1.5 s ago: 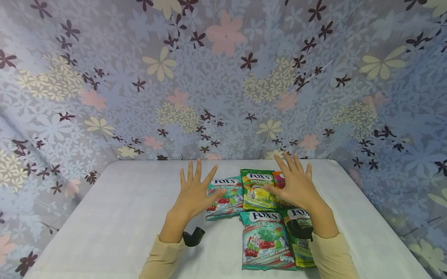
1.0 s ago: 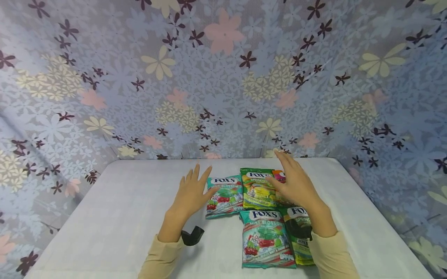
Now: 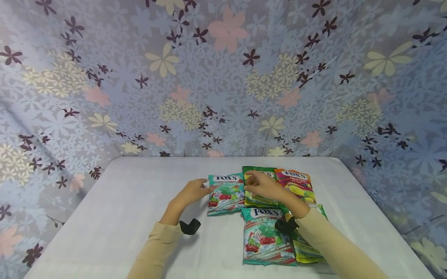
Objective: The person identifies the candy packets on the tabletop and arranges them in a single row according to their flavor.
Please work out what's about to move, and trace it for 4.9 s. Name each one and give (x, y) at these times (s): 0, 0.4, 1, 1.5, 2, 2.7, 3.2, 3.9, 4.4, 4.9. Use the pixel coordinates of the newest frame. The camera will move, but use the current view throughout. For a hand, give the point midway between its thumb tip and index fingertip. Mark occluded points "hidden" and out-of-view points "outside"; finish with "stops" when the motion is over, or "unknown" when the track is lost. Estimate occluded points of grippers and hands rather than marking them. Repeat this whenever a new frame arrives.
teal Fox's Mint Blossom candy packet: (226, 194) (226, 194) (226, 194) (224, 190) (224, 188) (222, 188) (208, 188) (184, 184) (172, 185) (166, 185)
left hand: (216, 184) (216, 185) (218, 187) (215, 184) (214, 182) (212, 181) (199, 181) (175, 181) (163, 182) (157, 183)
right hand: (250, 179) (249, 181) (246, 188) (243, 181) (244, 179) (244, 180) (231, 180) (206, 178) (193, 180) (187, 181)

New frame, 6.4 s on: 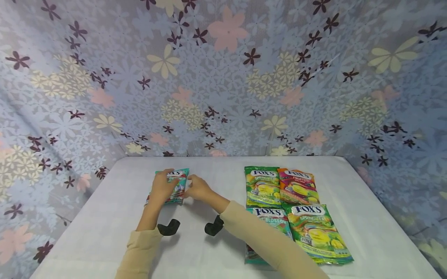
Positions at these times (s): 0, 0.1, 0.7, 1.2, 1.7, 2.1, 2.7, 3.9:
teal Fox's Mint Blossom candy packet: (270, 229) (270, 229) (270, 229) (270, 229) (270, 229) (270, 229) (269, 238) (257, 237)
left hand: (182, 174) (188, 174) (223, 189) (239, 205) (249, 216) (252, 225) (254, 226) (248, 224)
right hand: (191, 186) (193, 185) (222, 193) (256, 202) (277, 211) (289, 219) (287, 227) (281, 219)

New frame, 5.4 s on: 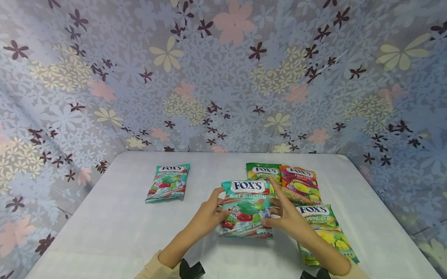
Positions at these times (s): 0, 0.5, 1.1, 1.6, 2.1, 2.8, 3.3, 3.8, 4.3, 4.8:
teal Fox's Mint Blossom candy packet: (246, 208) (240, 206) (223, 196) (211, 188) (203, 181) (200, 180) stops
left hand: (234, 199) (228, 196) (212, 187) (202, 179) (195, 176) (192, 175) (192, 175) (192, 173) (207, 167) (228, 172)
right hand: (270, 196) (263, 194) (244, 185) (231, 179) (223, 173) (219, 172) (218, 173) (219, 172) (233, 167) (258, 166)

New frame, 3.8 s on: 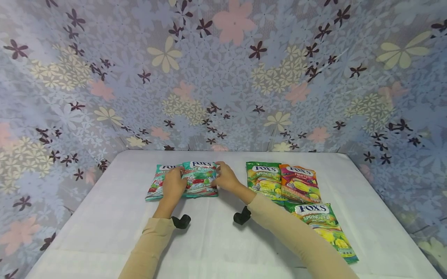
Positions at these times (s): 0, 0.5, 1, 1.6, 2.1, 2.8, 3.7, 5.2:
green Fox's Spring Tea candy packet: (264, 181) (264, 181) (264, 181) (264, 181) (265, 183) (263, 182) (253, 174) (248, 167)
left hand: (192, 172) (207, 166) (228, 172) (248, 178) (253, 179) (254, 180) (241, 167) (235, 163)
right hand: (219, 171) (233, 166) (258, 165) (279, 170) (283, 173) (284, 175) (277, 165) (272, 156)

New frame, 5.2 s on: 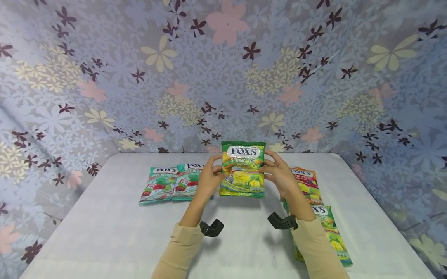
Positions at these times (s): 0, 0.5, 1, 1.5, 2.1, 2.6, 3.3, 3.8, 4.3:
green Fox's Spring Tea candy packet: (243, 169) (242, 169) (240, 170) (233, 174) (227, 177) stops
left hand: (230, 164) (229, 164) (228, 165) (223, 168) (219, 172) (219, 174) (220, 174) (224, 175) (242, 187)
right hand: (267, 157) (267, 159) (265, 160) (254, 165) (244, 171) (243, 174) (245, 172) (245, 173) (257, 184)

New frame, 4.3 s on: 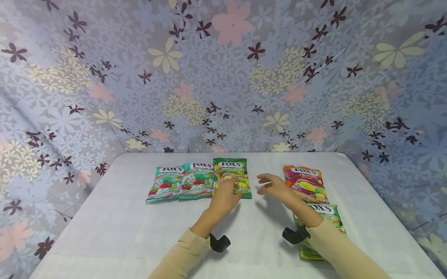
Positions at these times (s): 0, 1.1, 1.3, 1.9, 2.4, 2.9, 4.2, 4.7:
green Fox's Spring Tea candy packet: (325, 230) (325, 230) (325, 230) (321, 232) (320, 234) (313, 237) (276, 205) (264, 192)
left hand: (247, 186) (294, 222) (297, 225) (301, 226) (308, 231) (299, 230) (264, 197) (252, 183)
right hand: (262, 183) (313, 201) (323, 203) (338, 216) (339, 224) (336, 226) (298, 190) (287, 177)

